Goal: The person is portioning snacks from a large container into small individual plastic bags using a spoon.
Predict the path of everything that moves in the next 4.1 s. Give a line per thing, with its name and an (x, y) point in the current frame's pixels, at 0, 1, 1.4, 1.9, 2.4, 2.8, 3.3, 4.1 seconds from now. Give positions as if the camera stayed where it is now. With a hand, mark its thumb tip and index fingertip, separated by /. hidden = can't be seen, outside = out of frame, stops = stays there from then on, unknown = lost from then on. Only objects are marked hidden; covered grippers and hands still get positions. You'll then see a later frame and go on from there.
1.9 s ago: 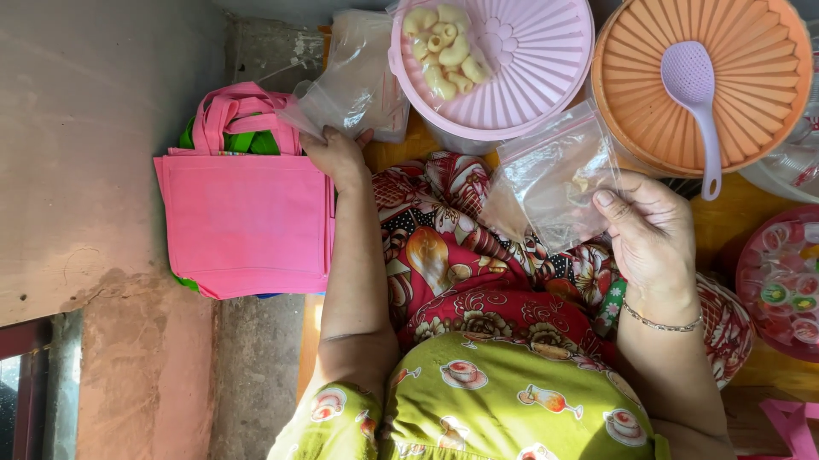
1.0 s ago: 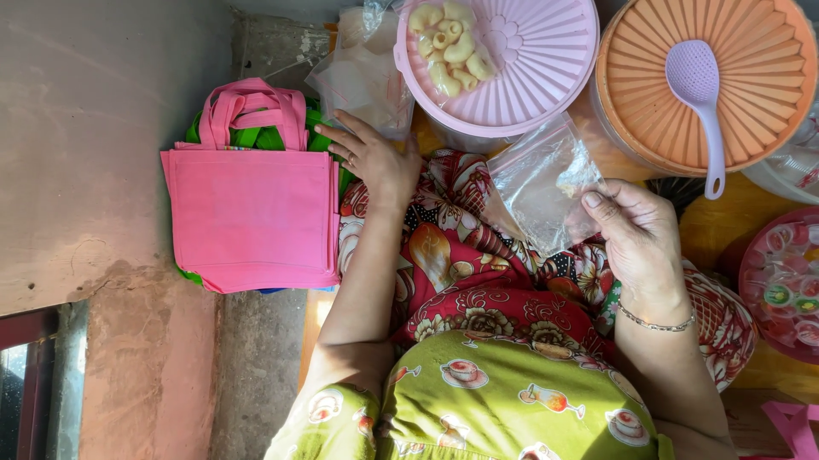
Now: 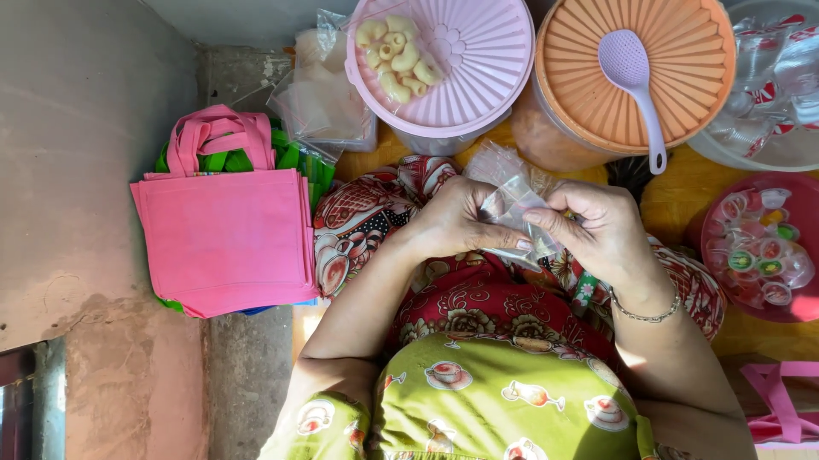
clear zip bag: (517, 222) (512, 232) (495, 211) (506, 205) (492, 204) (482, 203) (484, 181) (479, 197)
left hand: (517, 241)/(493, 232) (360, 100)/(292, 83) (502, 211)/(498, 211) (484, 227)/(475, 226) (467, 227)/(470, 219) (457, 226)/(466, 198) (476, 225)/(437, 137) (446, 239)/(447, 226)
right hand: (527, 214)/(554, 230) (541, 170)/(545, 185) (508, 196)/(512, 198) (540, 167)/(538, 195) (546, 188)/(553, 187) (516, 205)/(531, 197) (525, 188)/(529, 182) (534, 174)/(535, 178)

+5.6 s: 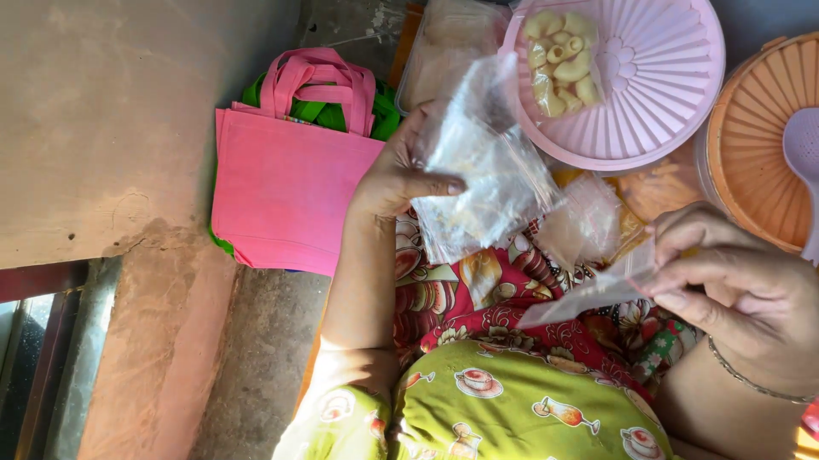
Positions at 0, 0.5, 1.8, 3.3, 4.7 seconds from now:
clear zip bag: (595, 291) (555, 286) (584, 289) hidden hidden
bunch of clear plastic bags: (480, 166) (519, 236) (524, 237) (534, 242) (534, 248)
stack of small red-striped zip bags: hidden (465, 79) (465, 79) (465, 79) (461, 58)
left hand: (465, 186)/(454, 106) (529, 262)/(524, 145) (499, 234)/(519, 210) (467, 117)/(471, 56) (442, 95)/(446, 92)
right hand: (660, 297)/(646, 287) (539, 242)/(553, 214) (596, 254)/(589, 249) (557, 236)/(561, 227) (550, 239)/(557, 232)

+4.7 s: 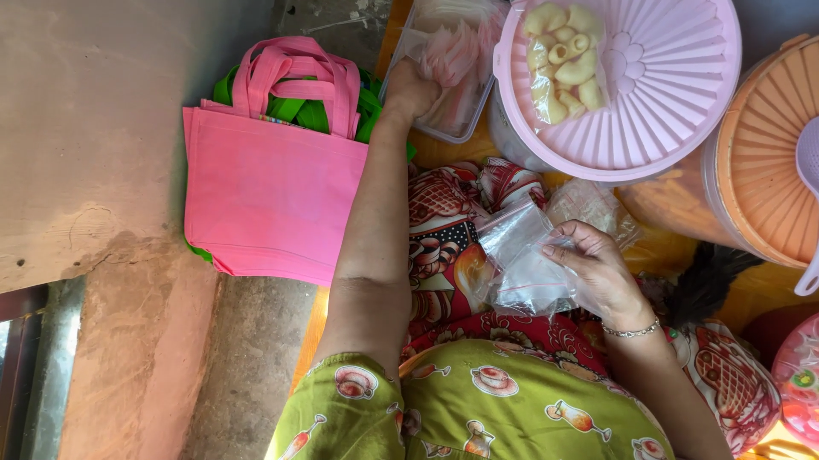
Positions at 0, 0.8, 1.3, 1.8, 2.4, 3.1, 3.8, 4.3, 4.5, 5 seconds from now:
bunch of clear plastic bags: (527, 262) (525, 258) (523, 258) (525, 260) (527, 260) (536, 252) (553, 232) (582, 245) stops
clear zip bag with red strip: hidden hidden hidden hidden (424, 45) (441, 47) (447, 82) (540, 221) (568, 220) (642, 205)
clear zip bag with red strip: hidden hidden hidden hidden hidden hidden hidden hidden (513, 160) (405, 68)
left hand: (431, 90)/(435, 87) (435, 88)/(403, 52) (416, 67)/(386, 27) (436, 76)/(432, 69) (437, 77)/(440, 75) (453, 60)/(422, 70) (410, 54)/(425, 41) (513, 163)/(541, 164) (497, 146)/(517, 148) (385, 81)/(380, 63)
right hand: (544, 252)/(551, 244) (546, 250)/(550, 243) (545, 250)/(549, 242) (546, 253)/(550, 245) (547, 253)/(550, 244) (559, 242)/(566, 233) (589, 229)/(593, 225) (541, 188)/(574, 162) (605, 171)/(620, 176) (714, 201)/(734, 182)

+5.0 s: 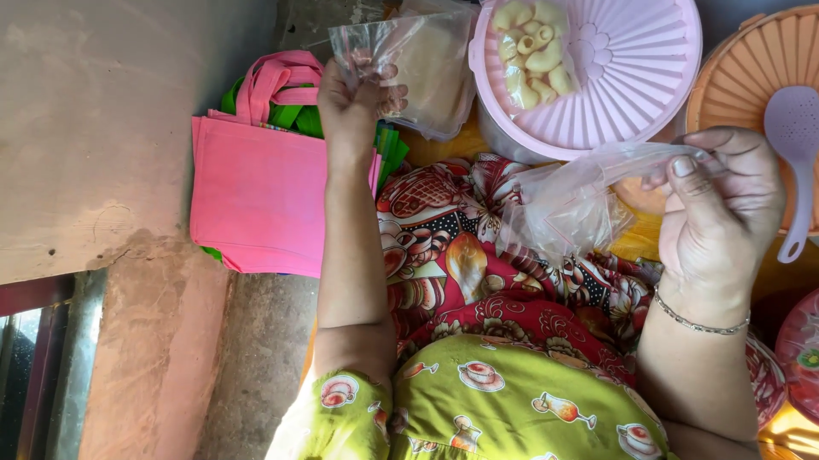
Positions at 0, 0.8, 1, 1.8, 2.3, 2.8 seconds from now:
clear zip bag with red strip: (614, 172) (575, 189) (606, 210) (676, 296) (666, 325) (649, 325)
clear zip bag with red strip: (394, 66) (419, 74) stops
left hand: (376, 78)/(370, 61) (545, 209)/(534, 113) (586, 204)/(594, 178) (691, 315)/(701, 230) (699, 313)/(697, 298) (687, 307)/(685, 288)
right hand: (677, 162)/(696, 143) (628, 215)/(626, 218) (673, 221)/(634, 218) (674, 287)/(681, 303) (756, 332)/(771, 325) (702, 305)/(715, 298)

